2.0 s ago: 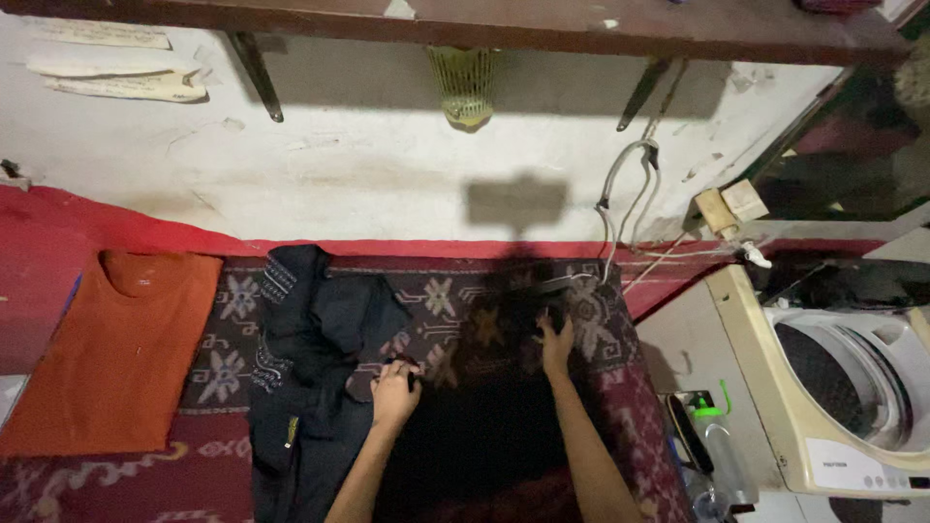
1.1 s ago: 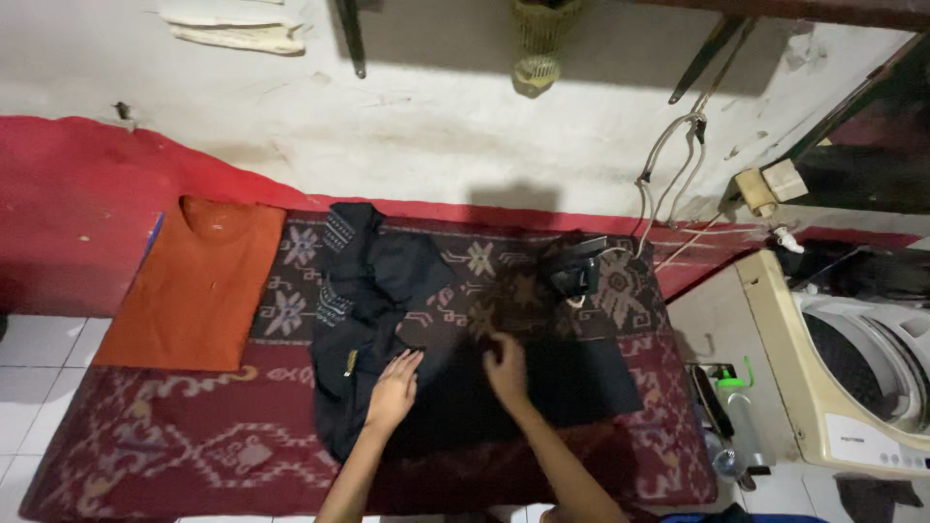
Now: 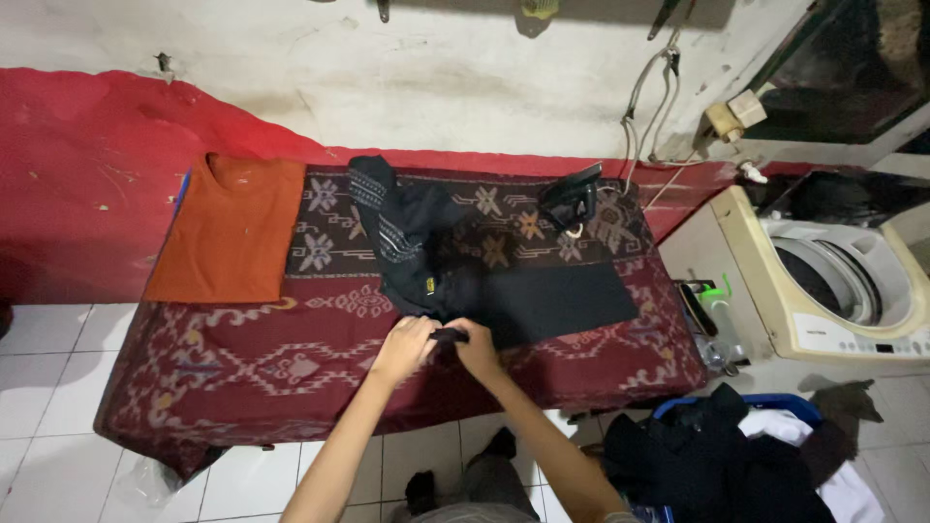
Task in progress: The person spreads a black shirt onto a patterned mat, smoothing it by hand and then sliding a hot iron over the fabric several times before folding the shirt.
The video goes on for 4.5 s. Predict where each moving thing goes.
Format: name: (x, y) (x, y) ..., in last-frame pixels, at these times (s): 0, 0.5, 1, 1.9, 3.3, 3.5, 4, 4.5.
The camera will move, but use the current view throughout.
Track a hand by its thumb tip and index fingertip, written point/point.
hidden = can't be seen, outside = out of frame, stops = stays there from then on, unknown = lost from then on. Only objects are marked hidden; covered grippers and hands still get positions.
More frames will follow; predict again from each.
black shirt with patterned stripe: (458, 276) (481, 267) (483, 254) (489, 256) (474, 264) (466, 269) (483, 234) (619, 252)
left hand: (436, 341)/(436, 330) (466, 313)/(454, 298) (465, 260)/(455, 251) (467, 280)/(472, 265) (399, 286)/(394, 263) (401, 324)/(403, 319) (518, 277)/(525, 271) (596, 274)/(606, 272)
right hand: (452, 337)/(447, 326) (551, 323)/(547, 312) (605, 258)/(605, 252) (593, 226)/(593, 227) (575, 258)/(578, 247) (530, 268)/(520, 268) (553, 198)/(541, 194) (697, 153)/(697, 141)

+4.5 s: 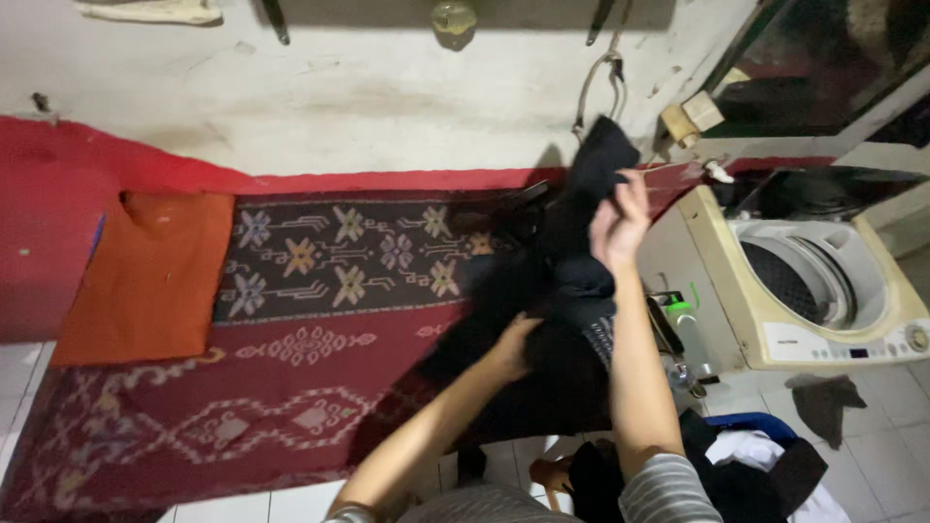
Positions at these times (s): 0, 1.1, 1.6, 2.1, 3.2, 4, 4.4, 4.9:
black shirt with patterned stripe: (545, 298) (403, 321) (390, 318) (398, 327) (407, 325) (408, 344) stops
left hand: (535, 312)/(547, 308) (295, 367)/(293, 383) (308, 376)/(311, 382) (343, 400)/(327, 389) (324, 390)/(330, 407) (350, 427)/(349, 432) (382, 423)/(371, 438) (336, 412)/(339, 428)
right hand: (622, 186)/(622, 172) (312, 180)/(308, 171) (384, 369)/(375, 340) (497, 347)/(522, 318) (548, 331)/(542, 331) (533, 369)/(522, 362) (535, 376)/(514, 369) (519, 378)/(531, 373)

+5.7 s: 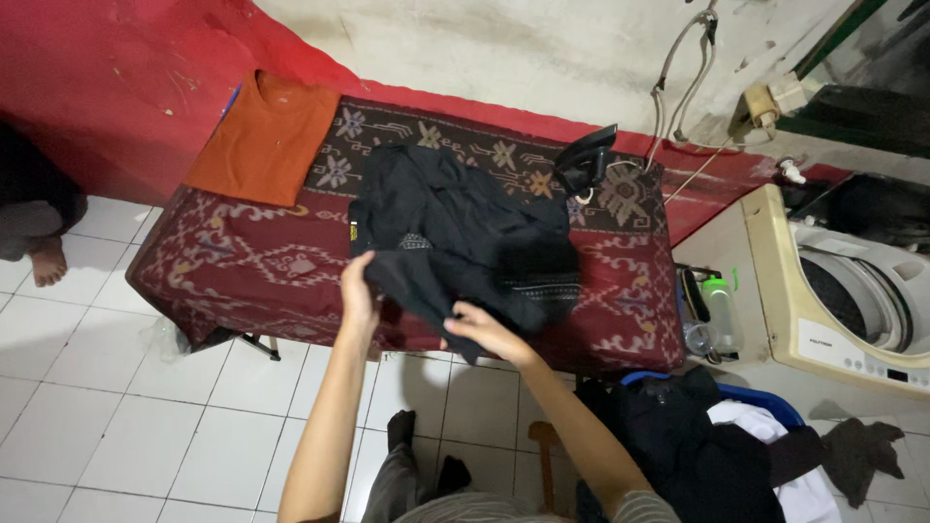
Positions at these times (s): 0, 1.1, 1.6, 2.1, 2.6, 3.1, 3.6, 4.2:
black shirt with patterned stripe: (458, 247) (453, 259) (447, 255) (441, 255) (440, 259) (438, 239) (451, 248) (452, 235)
left hand: (368, 252)/(377, 258) (368, 243)/(330, 244) (384, 202)/(369, 191) (358, 206)/(341, 201) (362, 199)/(345, 197) (364, 195)/(349, 195) (365, 189)/(347, 194) (361, 154)/(357, 146)
right hand: (452, 323)/(444, 317) (533, 250)/(565, 221) (501, 201)/(507, 203) (520, 143)/(527, 137) (462, 213)/(485, 183) (508, 123)/(512, 115) (553, 218)/(574, 221) (596, 180)/(602, 181)

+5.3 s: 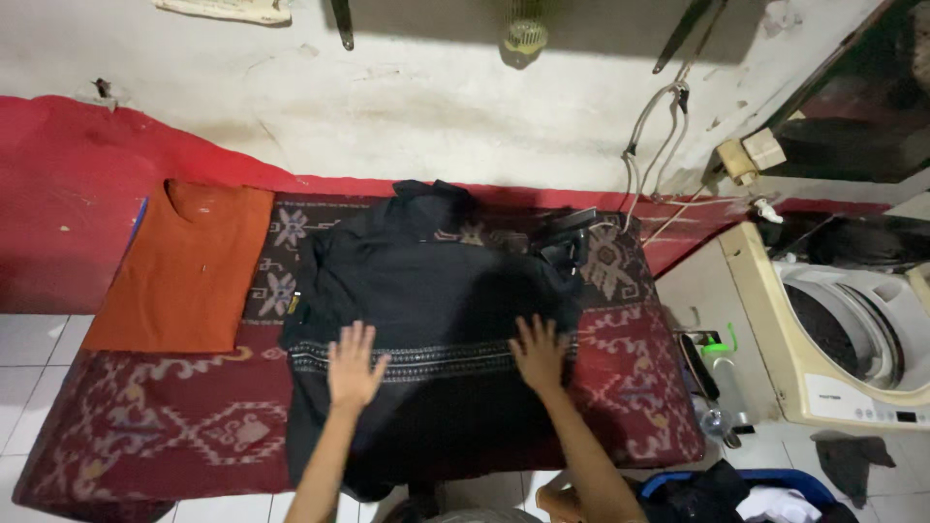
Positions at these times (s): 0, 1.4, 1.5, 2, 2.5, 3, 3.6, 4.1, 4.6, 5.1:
black shirt with patterned stripe: (433, 334) (450, 340) (448, 339) (449, 338) (446, 335) (453, 344) (448, 342) (447, 356) (450, 348) (452, 341)
left hand: (387, 357)/(367, 326) (490, 437)/(496, 416) (485, 442)/(492, 421) (420, 448)/(432, 423) (392, 465)/(409, 437) (400, 475)/(399, 453) (320, 344)/(277, 345) (326, 314)/(297, 317) (330, 286)/(310, 285) (326, 278)/(313, 275)
right hand: (510, 342)/(520, 316) (622, 366)/(628, 344) (632, 368)/(646, 349) (624, 398)/(640, 387) (639, 403)/(650, 392) (634, 405)/(653, 386) (561, 304)/(605, 304) (575, 297)/(599, 295) (578, 286)/(599, 281) (590, 273)/(603, 277)

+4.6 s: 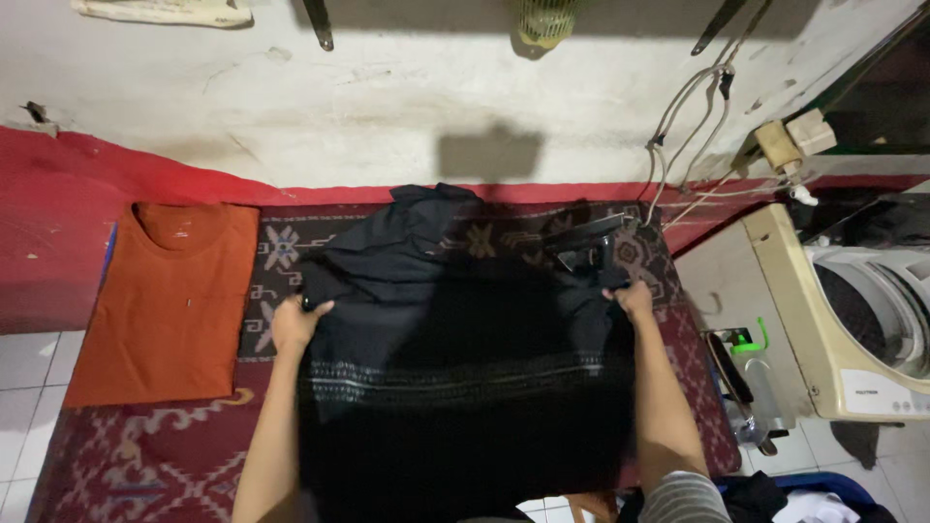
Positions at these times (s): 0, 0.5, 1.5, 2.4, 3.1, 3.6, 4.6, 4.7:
black shirt with patterned stripe: (465, 363) (467, 355) (462, 346) (455, 337) (456, 332) (472, 351) stops
left hand: (331, 305)/(310, 305) (326, 296)/(312, 293) (363, 368)/(319, 350) (458, 482)/(454, 439) (414, 466)/(429, 432) (502, 432)/(496, 398) (454, 362)/(442, 329) (450, 363)/(438, 329)
right hand: (599, 289)/(622, 281) (612, 275)/(626, 278) (603, 337)/(630, 316) (638, 406)/(675, 402) (671, 408)/(671, 405) (516, 441)/(520, 402) (575, 335)/(581, 308) (596, 330)/(607, 303)

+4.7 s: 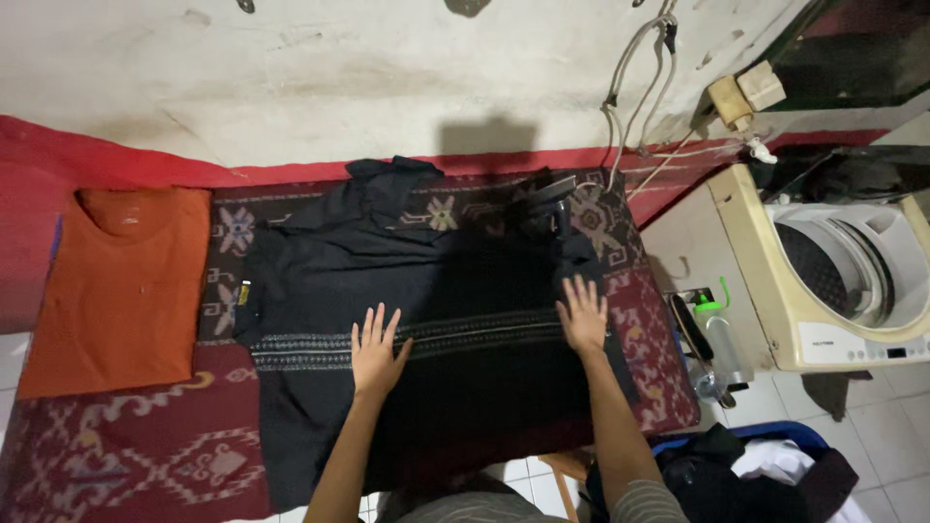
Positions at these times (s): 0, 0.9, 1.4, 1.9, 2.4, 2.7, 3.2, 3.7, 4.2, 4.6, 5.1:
black corded clothes iron: (542, 211) (542, 211) (544, 209) (613, 200) (520, 325) (488, 328) (583, 301) (503, 303) (548, 308) (533, 311) (521, 336)
left hand: (409, 340)/(395, 308) (406, 346)/(391, 313) (413, 342)/(392, 314) (413, 345)/(394, 320) (401, 342)/(390, 322) (395, 344)/(387, 324) (398, 341)/(386, 320) (396, 342)/(387, 319) (392, 343)/(385, 317) (390, 344)/(389, 322) (398, 343)/(389, 320)
right hand: (555, 301)/(565, 274) (595, 258)/(607, 257) (546, 223)/(555, 213) (610, 192)/(626, 184) (509, 334)/(536, 316) (467, 329)/(495, 317) (563, 292)/(587, 283) (485, 297)/(510, 295) (523, 301)/(547, 296) (514, 303)/(535, 302) (498, 336)/(518, 326)

